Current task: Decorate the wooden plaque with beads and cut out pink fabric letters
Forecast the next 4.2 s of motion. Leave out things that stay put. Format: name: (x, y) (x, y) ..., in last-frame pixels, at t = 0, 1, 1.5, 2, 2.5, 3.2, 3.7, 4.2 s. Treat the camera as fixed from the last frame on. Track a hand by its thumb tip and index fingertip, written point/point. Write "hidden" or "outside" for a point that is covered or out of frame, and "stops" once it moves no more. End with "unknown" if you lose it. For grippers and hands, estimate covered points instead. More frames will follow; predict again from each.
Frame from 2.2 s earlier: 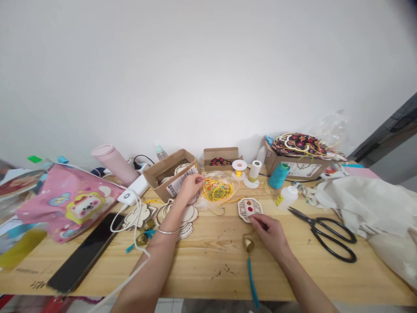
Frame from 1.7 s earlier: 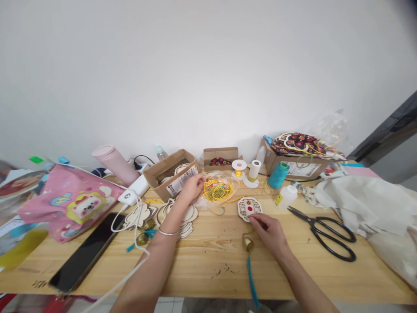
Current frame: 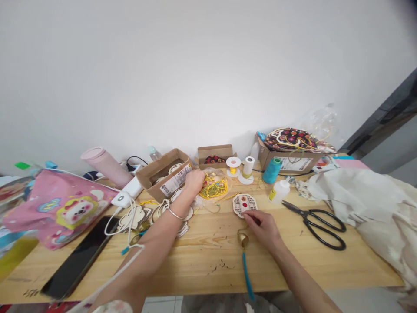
small red-orange bead ornament: hidden (221, 198) (238, 218) (251, 223) (260, 260) (254, 241) (258, 245) (257, 243)
left hand: (200, 177)/(202, 179) (220, 198)/(220, 193) (241, 223)/(237, 223) (196, 274)/(198, 267) (258, 262)/(265, 264) (253, 248)/(255, 247) (262, 247)/(260, 252) (258, 243)/(259, 250)
right hand: (245, 214)/(241, 216) (249, 210)/(243, 209) (249, 213)/(247, 215) (253, 224)/(251, 225) (273, 269)/(260, 265) (258, 241)/(256, 245) (261, 243)/(260, 248) (259, 241)/(258, 249)

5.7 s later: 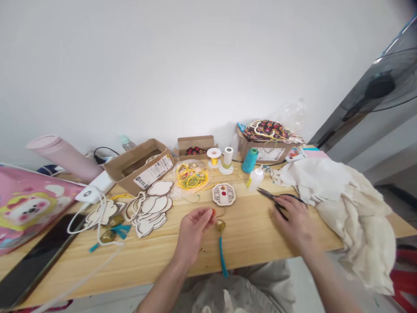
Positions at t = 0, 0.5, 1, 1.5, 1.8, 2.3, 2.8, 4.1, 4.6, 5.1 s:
black scissors: (281, 202) (280, 206) (256, 221) (219, 222) (220, 225) (222, 227) (227, 227) (229, 227) (232, 226) (238, 224)
small red-orange bead ornament: (214, 211) (215, 193) (214, 197) (218, 207) (218, 208) (219, 210) (221, 211) (221, 213) stops
left hand: (214, 209)/(214, 209) (215, 193)/(214, 191) (214, 198)/(213, 189) (216, 207)/(215, 185) (218, 208)/(216, 184) (219, 210)/(217, 186) (219, 211)/(219, 187) (221, 214)/(220, 188) (221, 215)/(222, 189) (223, 216)/(222, 192)
right hand: (272, 210)/(270, 203) (286, 212)/(281, 201) (252, 222)/(250, 212) (222, 227)/(216, 219) (224, 230)/(216, 223) (223, 228)/(219, 230) (227, 229)/(225, 232) (227, 226)/(227, 234) (231, 227)/(228, 231) (232, 230)/(237, 235)

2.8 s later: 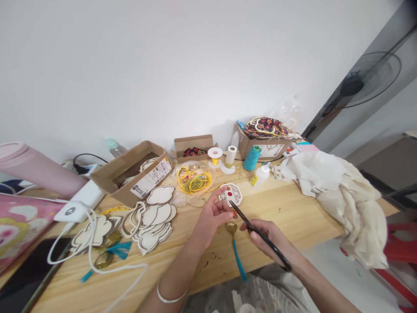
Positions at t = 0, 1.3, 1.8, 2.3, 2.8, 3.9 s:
black scissors: (258, 232) (258, 231) (261, 227) (263, 225) (262, 224) (254, 220)
small red-orange bead ornament: (235, 213) (235, 215) (235, 217) (236, 217) (236, 217) (231, 204)
left hand: (235, 214)/(228, 188) (236, 216)/(229, 189) (237, 218)/(230, 190) (238, 219)/(230, 193) (237, 218)/(229, 193) (230, 206)/(224, 188)
right hand: (248, 233)/(242, 235) (246, 229)/(244, 236) (252, 230)/(245, 233) (251, 232)/(254, 236) (251, 231)/(252, 234) (245, 220)/(240, 225)

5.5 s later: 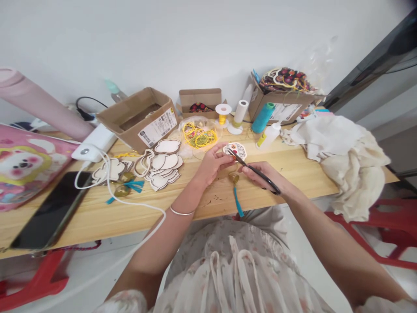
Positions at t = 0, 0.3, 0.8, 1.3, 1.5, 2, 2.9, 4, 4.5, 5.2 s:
black scissors: hidden (254, 170) (254, 170) (255, 170) (256, 171) (257, 171) (257, 164) (250, 151) (261, 157) (255, 165)
left hand: (234, 159)/(230, 145) (234, 158)/(230, 144) (234, 159)/(230, 144) (234, 160)/(231, 144) (235, 161)/(231, 144) (235, 162)/(232, 145) (237, 161)/(231, 144) (239, 160)/(238, 160) (236, 155)/(234, 157) (236, 156)/(235, 157)

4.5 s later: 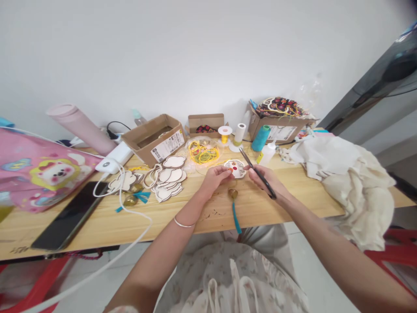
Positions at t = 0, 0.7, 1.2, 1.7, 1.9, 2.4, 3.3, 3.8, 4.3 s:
black scissors: (257, 173) (250, 180) (252, 180) (252, 180) (253, 175) (247, 167) (252, 182) (250, 181) (253, 178)
right hand: (247, 171)/(244, 175) (237, 179)/(248, 186) (239, 181)/(253, 185) (240, 180)/(253, 187) (240, 173)/(244, 179) (237, 172)/(238, 164) (238, 179)/(244, 188) (237, 182)/(248, 188) (241, 173)/(248, 183)

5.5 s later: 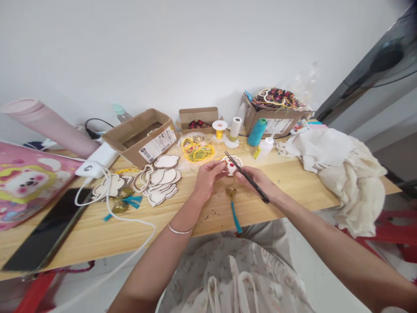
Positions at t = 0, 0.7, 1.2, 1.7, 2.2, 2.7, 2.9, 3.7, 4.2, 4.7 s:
black scissors: (247, 177) (246, 179) (247, 180) (251, 175) (245, 179) (242, 178) (241, 178) (240, 178) (238, 178) (246, 163)
small red-orange bead ornament: (227, 163) (228, 168) (228, 169) (230, 167) (227, 165) (225, 165) (225, 166) (224, 166) (224, 165) (234, 172)
left hand: (226, 164)/(227, 164) (228, 166)/(228, 169) (229, 168)/(228, 170) (230, 168)/(231, 168) (227, 164)/(228, 165) (226, 163)/(226, 168) (226, 163)/(226, 169) (225, 163)/(225, 168) (225, 163)/(225, 168) (236, 172)/(235, 173)
right hand: (232, 176)/(236, 180) (232, 176)/(245, 184) (233, 178)/(247, 185) (240, 172)/(240, 181) (231, 175)/(236, 183) (225, 178)/(236, 183) (224, 178)/(234, 183) (223, 177)/(230, 181) (225, 174)/(231, 182) (231, 170)/(236, 160)

